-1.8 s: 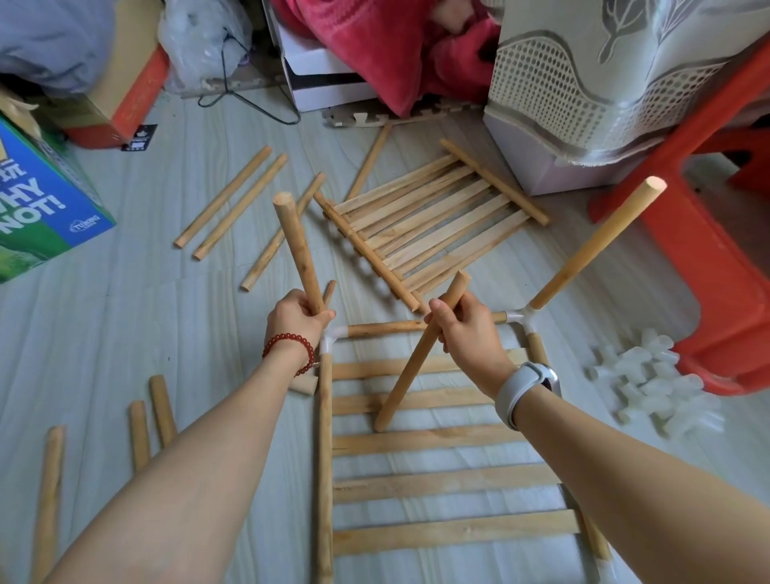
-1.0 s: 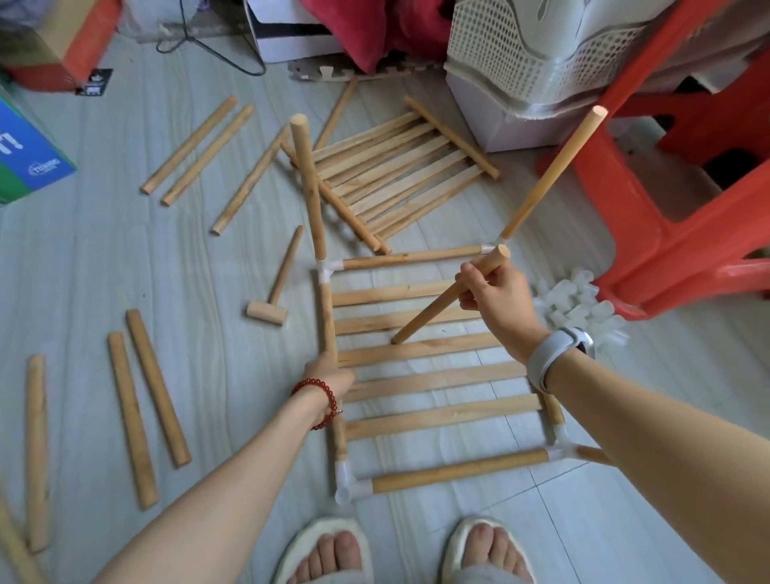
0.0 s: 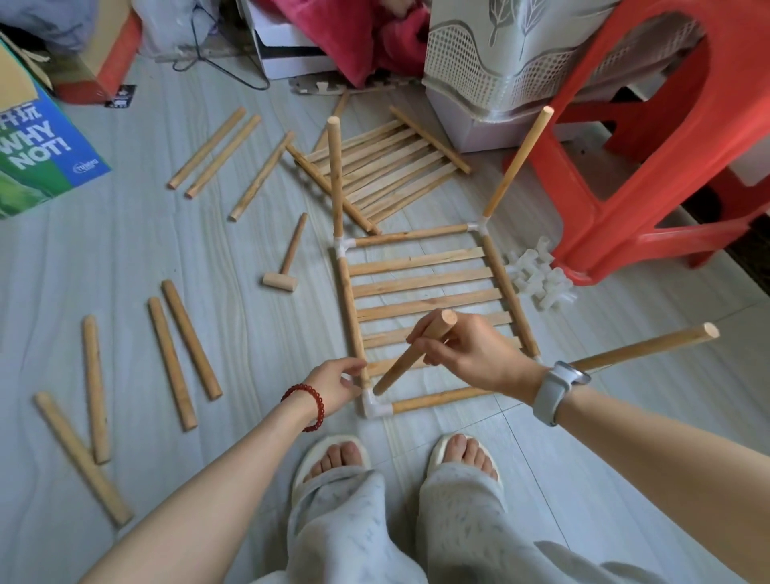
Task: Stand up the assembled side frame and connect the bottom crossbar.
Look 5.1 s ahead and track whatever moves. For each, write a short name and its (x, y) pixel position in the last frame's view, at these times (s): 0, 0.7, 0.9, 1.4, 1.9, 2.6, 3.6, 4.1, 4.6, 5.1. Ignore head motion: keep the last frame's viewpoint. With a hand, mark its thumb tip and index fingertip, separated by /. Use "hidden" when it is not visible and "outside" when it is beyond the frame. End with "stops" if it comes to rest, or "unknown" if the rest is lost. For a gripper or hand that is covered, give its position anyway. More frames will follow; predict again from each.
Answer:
wooden dowel: (413, 354) (401, 379) (396, 371) (371, 353) (325, 335) (346, 386) (347, 401) (358, 391) (359, 408) (327, 392)
left hand: (355, 386)/(365, 362) (365, 409)/(385, 400) (386, 408)/(391, 391) (377, 389)/(379, 385) (348, 371)/(356, 363) (361, 394)/(359, 389) (362, 403)/(357, 399) (373, 406)/(365, 394) (355, 377)/(355, 380) (329, 327)/(312, 318)
right hand: (418, 340)/(413, 342) (400, 362)/(400, 364) (394, 362)/(392, 361) (445, 391)/(433, 375) (423, 388)/(413, 379) (419, 393)/(397, 365) (420, 382)/(404, 351) (456, 356)/(444, 340) (631, 353)/(615, 328) (633, 370)/(610, 336)

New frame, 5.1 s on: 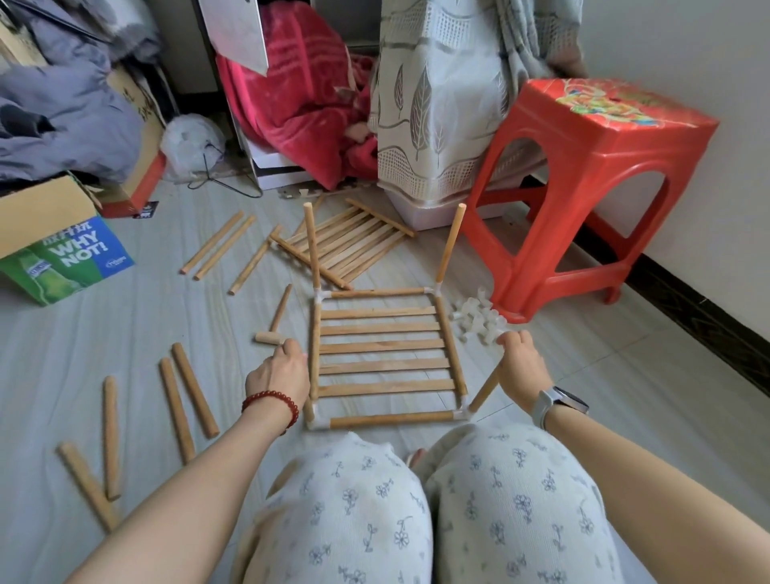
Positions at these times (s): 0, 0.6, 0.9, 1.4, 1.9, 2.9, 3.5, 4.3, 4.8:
wooden dowel: (298, 385) (304, 400) (312, 363) stops
white plastic corner connector: hidden hidden hidden hidden hidden (473, 282) (467, 257) (480, 222) (477, 207)
white plastic corner connector: hidden hidden hidden hidden hidden (493, 304) (483, 290) (493, 259) hidden
left hand: (301, 346)/(289, 344) (307, 362)/(289, 354) (356, 306)/(349, 285) (423, 265)/(416, 248) (455, 242)/(455, 243) (458, 293)/(470, 274) (456, 261)/(457, 267) (468, 246)/(478, 232) (471, 216)/(473, 224)
right hand: (516, 361)/(502, 341) (507, 362)/(497, 347) (499, 321)/(488, 313) (500, 322)/(498, 302) (481, 340)/(480, 331) (486, 297)/(482, 292) (470, 271)/(463, 258) (482, 225)/(466, 242) (473, 234)/(469, 217)

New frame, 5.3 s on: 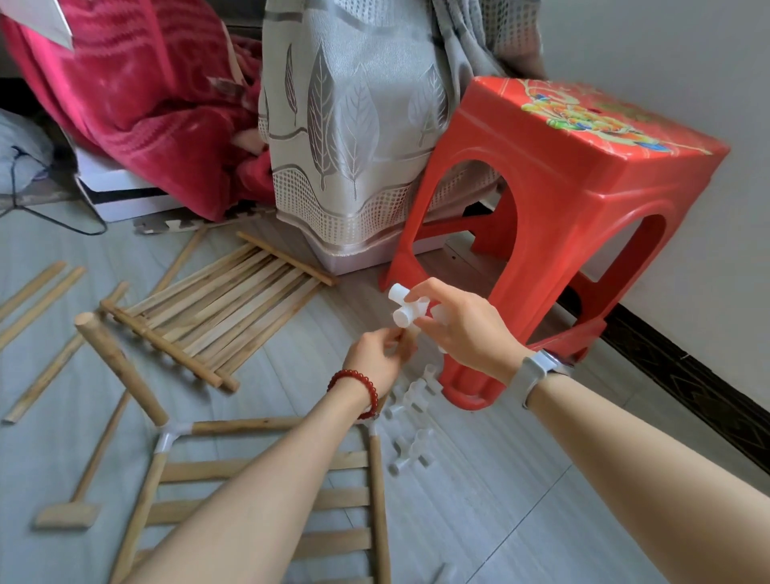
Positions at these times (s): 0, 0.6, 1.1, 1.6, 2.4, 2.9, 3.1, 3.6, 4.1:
white plastic corner connector: (407, 306) (396, 318) (429, 409) stops
white plastic corner connector: hidden (427, 342) (474, 424) outside outside outside outside outside outside
left hand: (413, 335)/(415, 339) (396, 347)/(407, 343) (357, 393)/(356, 374) outside outside outside outside outside outside
right hand: (415, 314)/(407, 298) (410, 332)/(398, 307) (468, 370)/(456, 381) (636, 546)/(555, 562) outside outside outside/(551, 563) outside/(525, 578) outside/(529, 583)

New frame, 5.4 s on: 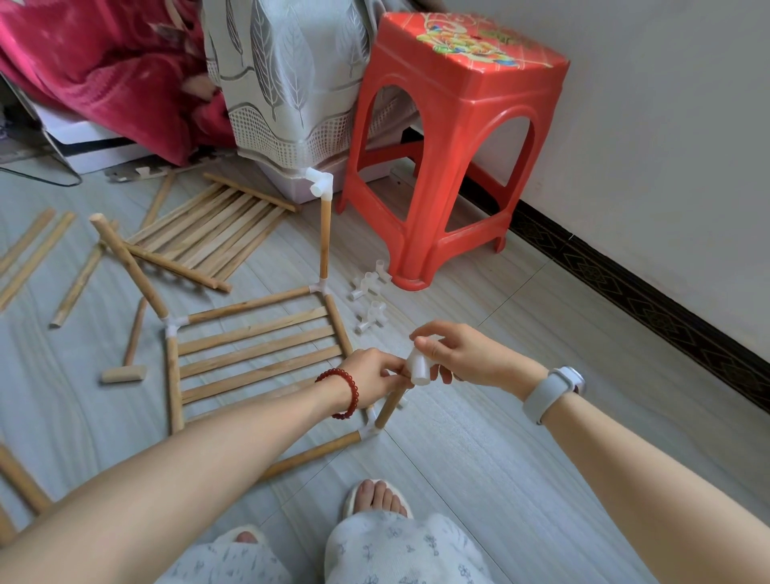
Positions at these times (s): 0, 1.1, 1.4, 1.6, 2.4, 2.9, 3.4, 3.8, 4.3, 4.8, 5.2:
slatted wooden rack frame with posts: (265, 377) (273, 359) (274, 361) (280, 363) stops
white plastic corner connector: (419, 365) (410, 353) (408, 350) (406, 358) (403, 351) stops
white plastic corner connector: hidden hidden hidden hidden (392, 381) (378, 317) (151, 304) (76, 410) (72, 428) (78, 415) (84, 418)
left hand: (411, 376)/(418, 374) (411, 375)/(410, 385) (406, 371)/(406, 385) (409, 374)/(406, 383) (355, 369)/(357, 340) (346, 330)/(344, 312) (104, 333)/(112, 316) (95, 436)/(81, 400) (31, 433)/(40, 396) (76, 424)/(103, 397) (80, 415)/(100, 411)
right hand: (411, 335)/(408, 344) (402, 349)/(418, 345) (404, 330)/(438, 356) (401, 330)/(431, 365) (390, 382)/(386, 373) (380, 315)/(382, 309) (168, 314)/(166, 294) (84, 394)/(91, 393) (65, 401)/(85, 394) (140, 346)/(144, 334) (188, 352)/(184, 347)

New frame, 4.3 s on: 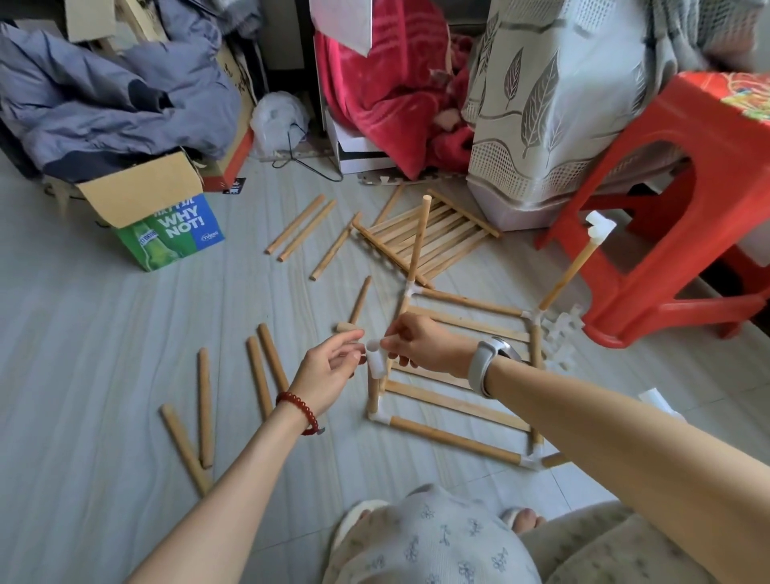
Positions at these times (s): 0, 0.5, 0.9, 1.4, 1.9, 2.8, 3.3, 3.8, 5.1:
slatted wooden rack frame with posts: (460, 371) (460, 371) (460, 371) (460, 371) (460, 371) (460, 371) (460, 371) (465, 383) (463, 391)
white plastic corner connector: hidden hidden hidden hidden hidden (471, 238) (365, 214) (351, 246) (378, 254)
left hand: (356, 351)/(363, 329) (379, 356)/(395, 345) (380, 351)/(391, 354) (500, 289)/(496, 272) (483, 353)/(484, 325) (468, 238)/(474, 222) (359, 199)/(364, 206) (347, 227)/(354, 232) (379, 247)/(379, 214)
right hand: (379, 338)/(387, 338) (424, 317)/(421, 310) (448, 334)/(438, 329) (583, 289)/(567, 294) (570, 364)/(556, 351) (483, 231)/(481, 237) (406, 218)/(406, 216) (378, 258)/(379, 259) (371, 271)/(376, 283)

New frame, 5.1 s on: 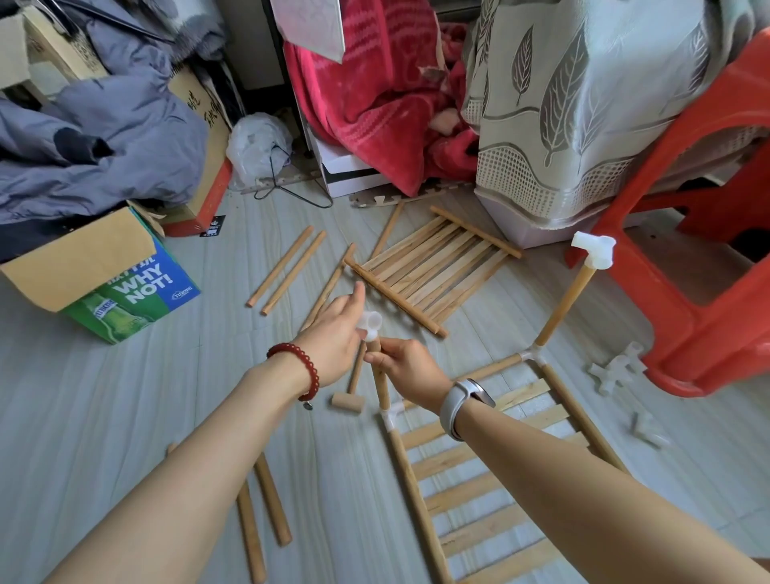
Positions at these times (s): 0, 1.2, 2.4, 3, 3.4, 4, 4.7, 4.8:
white plastic corner connector: (368, 325) (392, 318) (383, 327) stops
slatted wooden shelf panel: (434, 267) (434, 267) (434, 267) (443, 266) (445, 269) (449, 244) (661, 125) (702, 151)
left hand: (366, 323)/(363, 274) (380, 299)/(378, 303) (438, 340)/(439, 312) (434, 300)/(433, 302) (463, 320)/(463, 322) (460, 340)/(453, 342) (568, 383)/(553, 365) (599, 422)/(576, 389)
right hand: (360, 350)/(369, 366) (461, 342)/(439, 337) (500, 357)/(492, 341) (511, 353)/(499, 349) (478, 276)/(475, 289) (462, 286)/(458, 283) (619, 294)/(624, 277) (658, 323)/(665, 307)

